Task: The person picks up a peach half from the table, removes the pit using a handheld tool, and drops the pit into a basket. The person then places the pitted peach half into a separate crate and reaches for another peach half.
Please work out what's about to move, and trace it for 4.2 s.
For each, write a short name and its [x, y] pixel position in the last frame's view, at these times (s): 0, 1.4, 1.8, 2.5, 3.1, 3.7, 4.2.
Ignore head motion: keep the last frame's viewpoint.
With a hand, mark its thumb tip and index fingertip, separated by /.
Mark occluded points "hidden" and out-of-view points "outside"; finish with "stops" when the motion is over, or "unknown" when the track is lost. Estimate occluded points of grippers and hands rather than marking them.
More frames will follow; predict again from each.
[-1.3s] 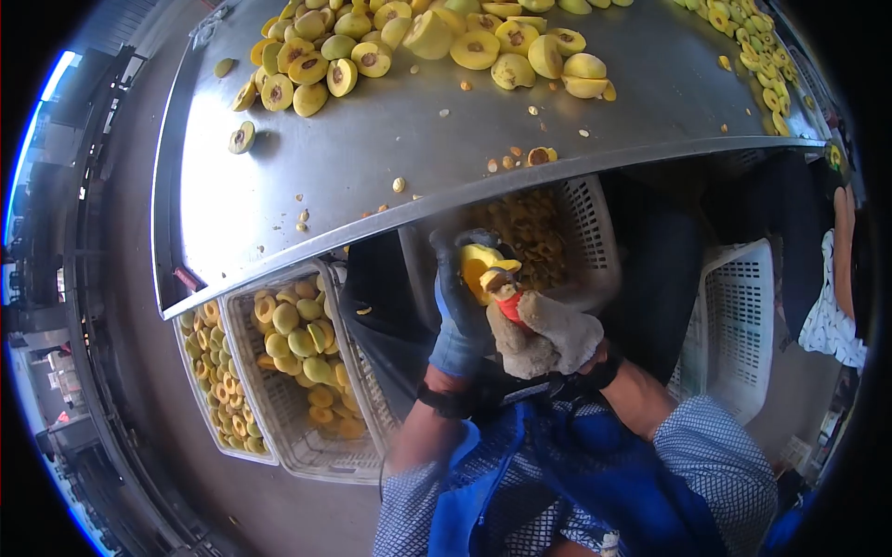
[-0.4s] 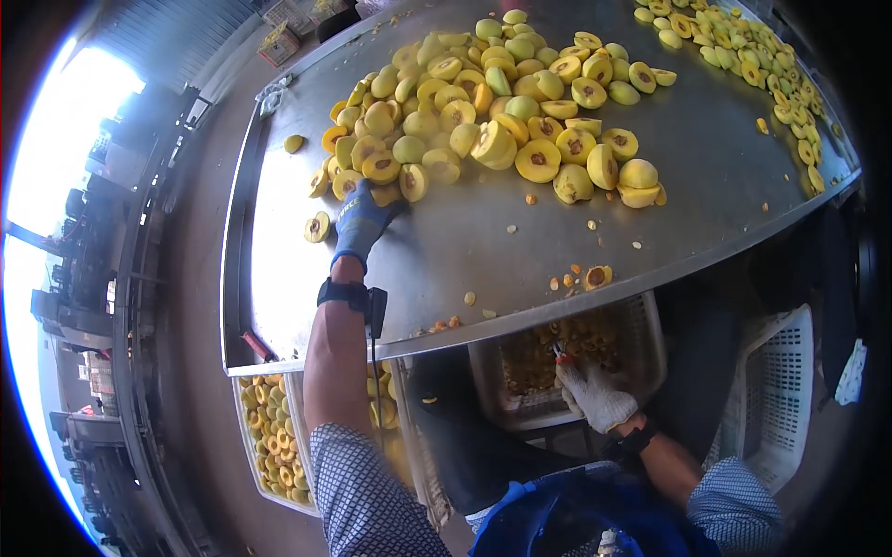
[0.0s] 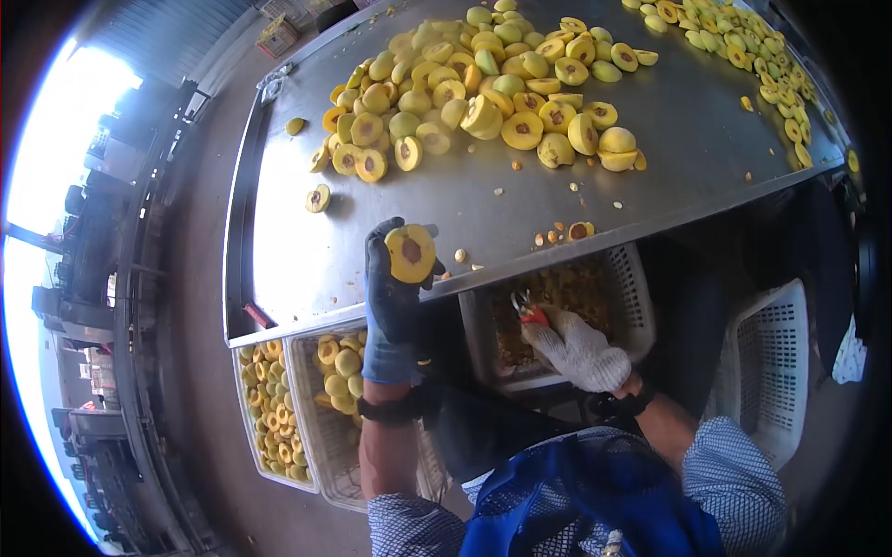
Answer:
red-handled pitting tool: [530, 313] [518, 341] [527, 348] [537, 315] [491, 299] [510, 325] [508, 341]
yellow peach half: [410, 253] [509, 323] [524, 318] hidden hidden hidden hidden
yellow peach half: [318, 199] [318, 199] [318, 199] [320, 197] [456, 285] [494, 301] [502, 319]
left hand: [415, 246]/[404, 220] [520, 306]/[526, 302] [481, 294]/[520, 291] [321, 196]/[305, 198] [450, 286]/[445, 257] [474, 282]/[495, 278] [502, 299]/[512, 298]
right hand: [529, 331]/[535, 330] [524, 348]/[519, 376] [542, 340]/[524, 360] [537, 321]/[538, 341] [483, 320]/[491, 297] [500, 342]/[508, 326] [510, 350]/[507, 373]

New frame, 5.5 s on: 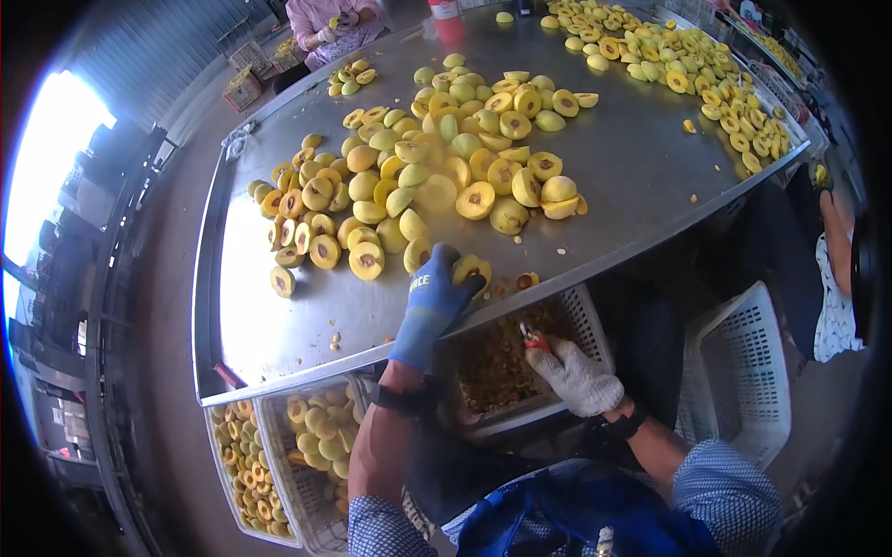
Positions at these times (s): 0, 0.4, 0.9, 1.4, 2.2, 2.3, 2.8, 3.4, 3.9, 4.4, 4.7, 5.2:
red-handled pitting tool: [534, 340] [486, 346] [493, 354] [494, 369] [491, 379] [491, 380] [493, 396] [512, 361] [491, 326] [471, 312] [480, 342] [479, 348]
yellow peach half: [471, 272] [462, 329] [475, 336] [479, 345] [481, 356] [483, 357] [493, 369] hidden hidden hidden hidden hidden
yellow peach half: [418, 256] [418, 256] [418, 256] [418, 256] [418, 256] [418, 256] [418, 256] [418, 256] [399, 274] [447, 311] [459, 340] [462, 342]
left hand: [478, 277]/[454, 254] [462, 332]/[458, 302] [464, 332]/[466, 314] [482, 329]/[485, 323] [482, 349]/[494, 338] [482, 349]/[495, 340] [458, 361]/[499, 345] [348, 364]/[327, 354] [420, 273]/[400, 259] [437, 302]/[425, 274] [443, 317]/[444, 302] [431, 319]/[450, 306]
right hand: [529, 356]/[532, 358] [484, 363]/[488, 341] [484, 372]/[497, 358] [487, 393]/[485, 379] [493, 390]/[484, 405] [496, 390]/[487, 411] [502, 409]/[491, 422] [517, 364]/[515, 395] [488, 354]/[486, 350] [473, 335]/[478, 321] [475, 361]/[480, 342] [473, 365]/[477, 351]

